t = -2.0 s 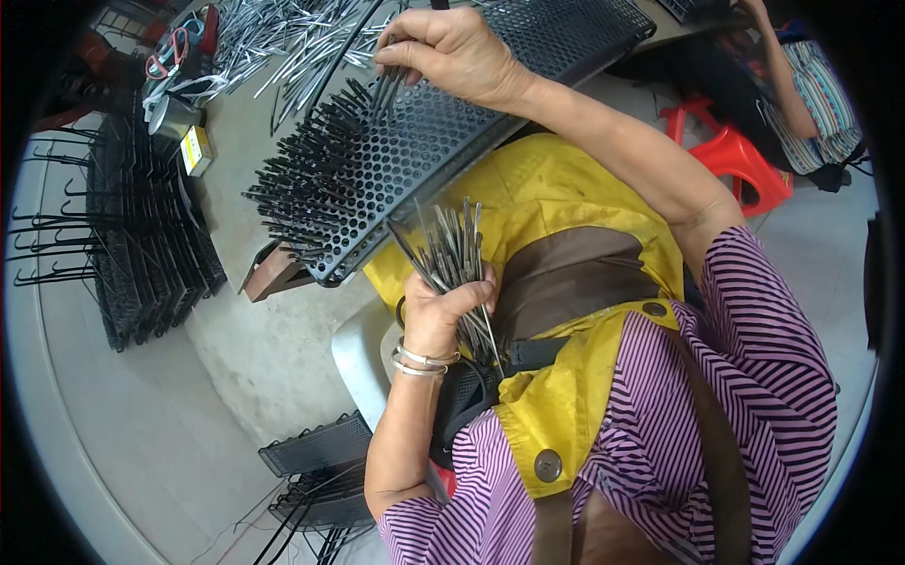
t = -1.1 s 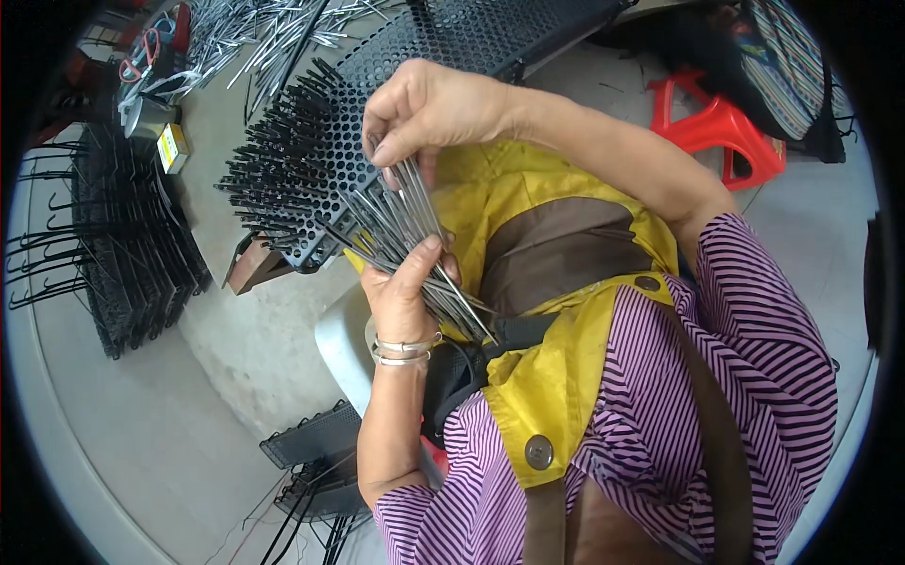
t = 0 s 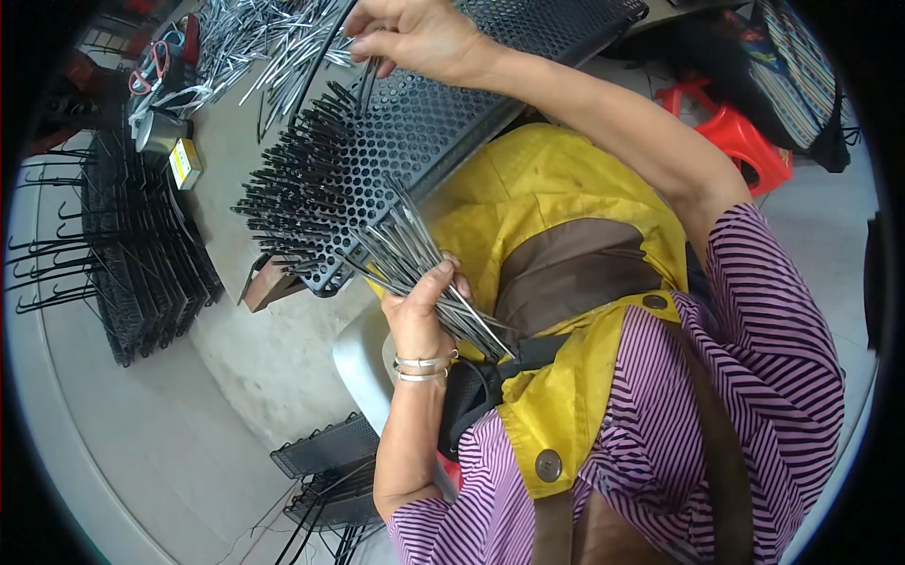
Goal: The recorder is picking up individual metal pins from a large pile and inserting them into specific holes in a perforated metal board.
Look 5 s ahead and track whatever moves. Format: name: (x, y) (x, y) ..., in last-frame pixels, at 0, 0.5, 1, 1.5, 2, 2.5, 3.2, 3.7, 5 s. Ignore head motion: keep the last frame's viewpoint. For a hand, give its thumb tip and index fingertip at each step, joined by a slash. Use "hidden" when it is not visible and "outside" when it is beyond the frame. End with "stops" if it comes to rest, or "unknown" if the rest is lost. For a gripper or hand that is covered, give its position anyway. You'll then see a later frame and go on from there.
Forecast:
small bunch of metal pins: (368, 79) (350, 80) (331, 85) (330, 94) (316, 117) (314, 124) (312, 110) hidden hidden
right hand: (355, 43)/(352, 41) (330, 58)/(321, 49) (291, 73)/(278, 66) (290, 83)/(275, 79) (311, 108)/(317, 95) (296, 112)/(294, 90) (306, 88)/(308, 88) (358, 155)/(377, 141) (338, 83)/(334, 71)

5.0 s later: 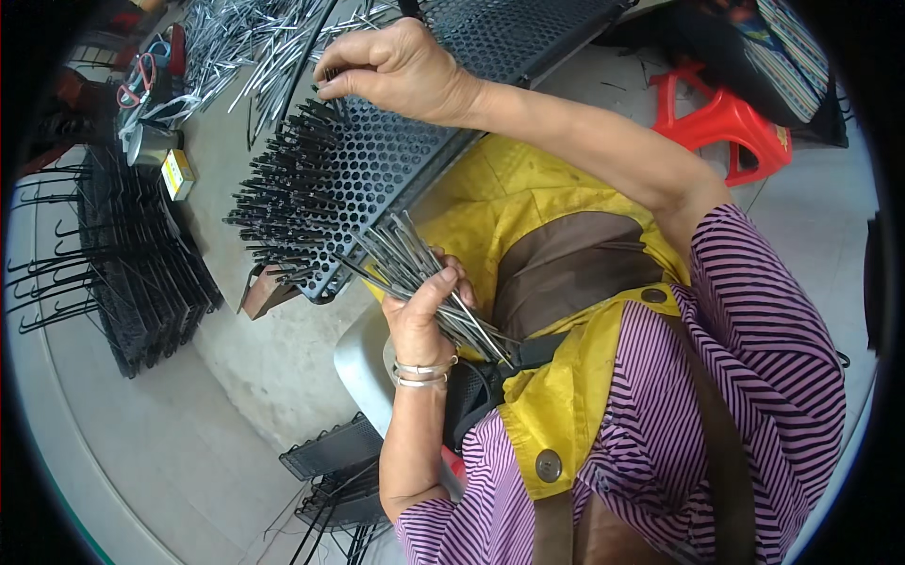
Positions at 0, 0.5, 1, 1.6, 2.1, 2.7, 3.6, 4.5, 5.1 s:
large bundle of metal pins: (424, 280) (418, 280) (421, 277) (449, 291) (460, 290) (470, 279) (436, 300) stops
small bunch of metal pins: (334, 102) (309, 120) (300, 121) hidden hidden hidden hidden hidden hidden
small bunch of metal pins: hidden hidden hidden hidden hidden hidden hidden (470, 294) (368, 111)
left hand: (451, 273)/(439, 253) (450, 272)/(438, 251) (448, 270)/(436, 249) (480, 288)/(462, 252) (493, 293)/(475, 252) (509, 297)/(498, 259) (460, 282)/(448, 262) (474, 294)/(458, 275) (471, 293)/(452, 273)
right hand: (322, 89)/(318, 77) (307, 104)/(305, 101) (299, 111)/(305, 100) (371, 254)/(378, 259) (384, 256)/(375, 251) (409, 248)/(387, 242) (335, 70)/(321, 58) (447, 280)/(449, 274) (360, 60)/(363, 65)

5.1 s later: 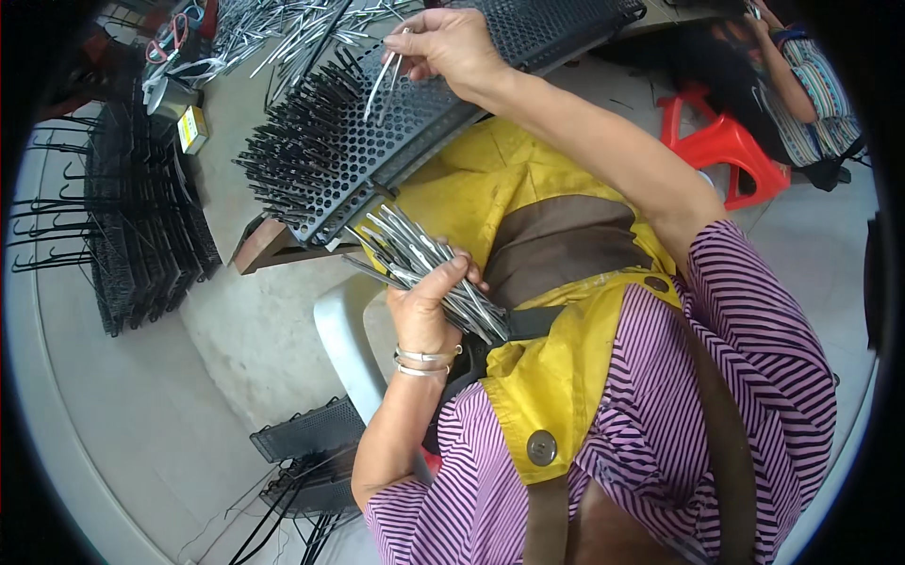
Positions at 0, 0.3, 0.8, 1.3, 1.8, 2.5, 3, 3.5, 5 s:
small bunch of metal pins: (385, 82) (360, 75) (322, 101) hidden hidden hidden hidden hidden hidden
small bunch of metal pins: hidden hidden hidden hidden hidden hidden (484, 281) (385, 81) (295, 113)
right hand: (384, 35)/(386, 40) (362, 36)/(363, 41) (317, 95)/(333, 85) (408, 195)/(421, 187) (462, 285)/(445, 264) (465, 258)/(450, 242) (461, 254)/(465, 248) (380, 48)/(384, 48) (300, 112)/(309, 101)

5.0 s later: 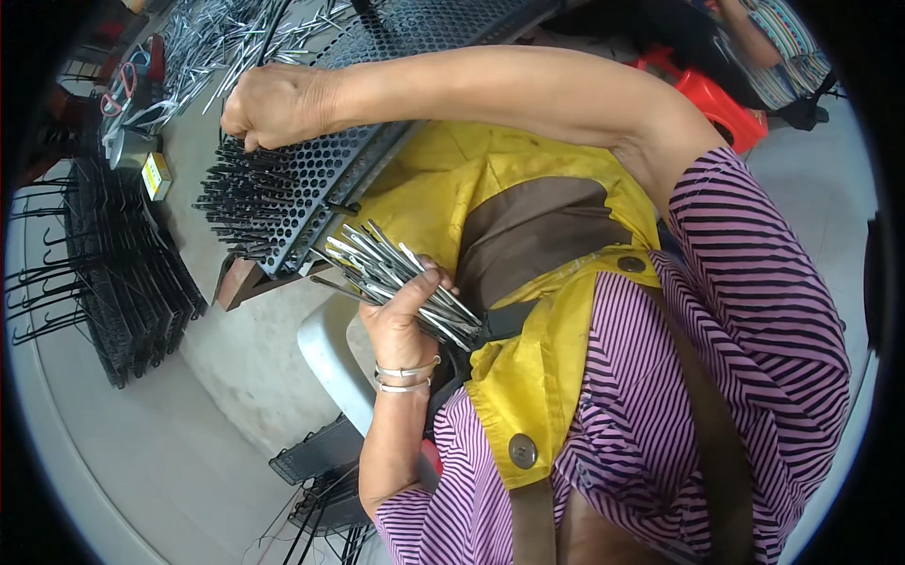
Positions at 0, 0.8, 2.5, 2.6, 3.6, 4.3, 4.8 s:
small bunch of metal pins: hidden hidden (289, 124) (288, 126) (272, 144) hidden hidden
right hand: (248, 145)/(255, 132) (399, 260)/(396, 253) (278, 106)/(264, 93) (277, 107)/(262, 95) (273, 140)/(267, 126) (399, 167)/(399, 169) (393, 143)/(395, 149)

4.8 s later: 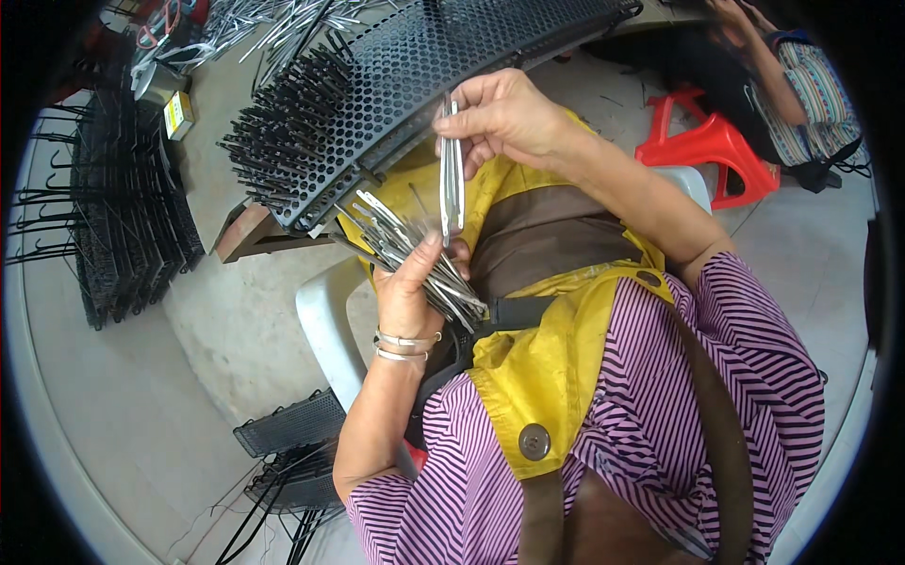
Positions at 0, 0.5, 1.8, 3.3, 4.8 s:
large bundle of metal pins: (410, 258) (415, 255) hidden (358, 277) (398, 283)
small bunch of metal pins: (451, 169) (455, 189) (357, 68) hidden hidden
left hand: (440, 235)/(439, 225) (458, 245)/(444, 229) unknown
right hand: (439, 121)/(437, 127) (439, 155)/(440, 156) (344, 60)/(344, 57) (392, 120)/(397, 112) (414, 202)/(426, 187)

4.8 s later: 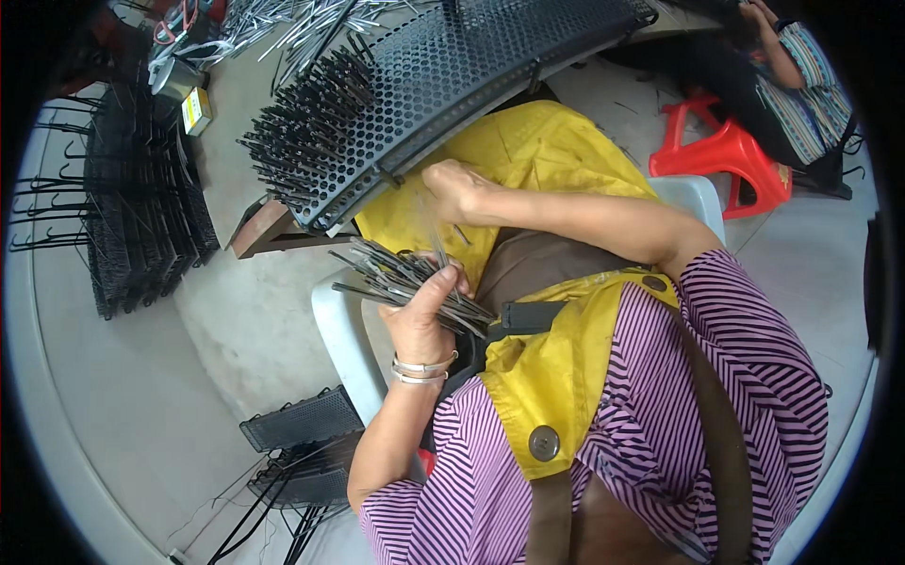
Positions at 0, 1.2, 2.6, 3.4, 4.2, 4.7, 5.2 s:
large bundle of metal pins: (413, 285) (394, 282) (417, 281) (426, 279) (434, 275) stops
small bunch of metal pins: hidden (405, 220) (364, 93) (330, 111) hidden hidden hidden
left hand: (449, 270)/(432, 258) (426, 264)/(414, 250) (454, 271)/(444, 253) (466, 281)/(461, 259) (477, 283)/(476, 263) (471, 279)/(471, 253) (470, 279)/(455, 249)
right hand: (429, 205)/(441, 191) (311, 104)/(321, 97) (364, 82)/(356, 75) (354, 100)/(349, 99) (449, 255)/(440, 255) (453, 251)/(456, 250) (461, 254)/(457, 246)

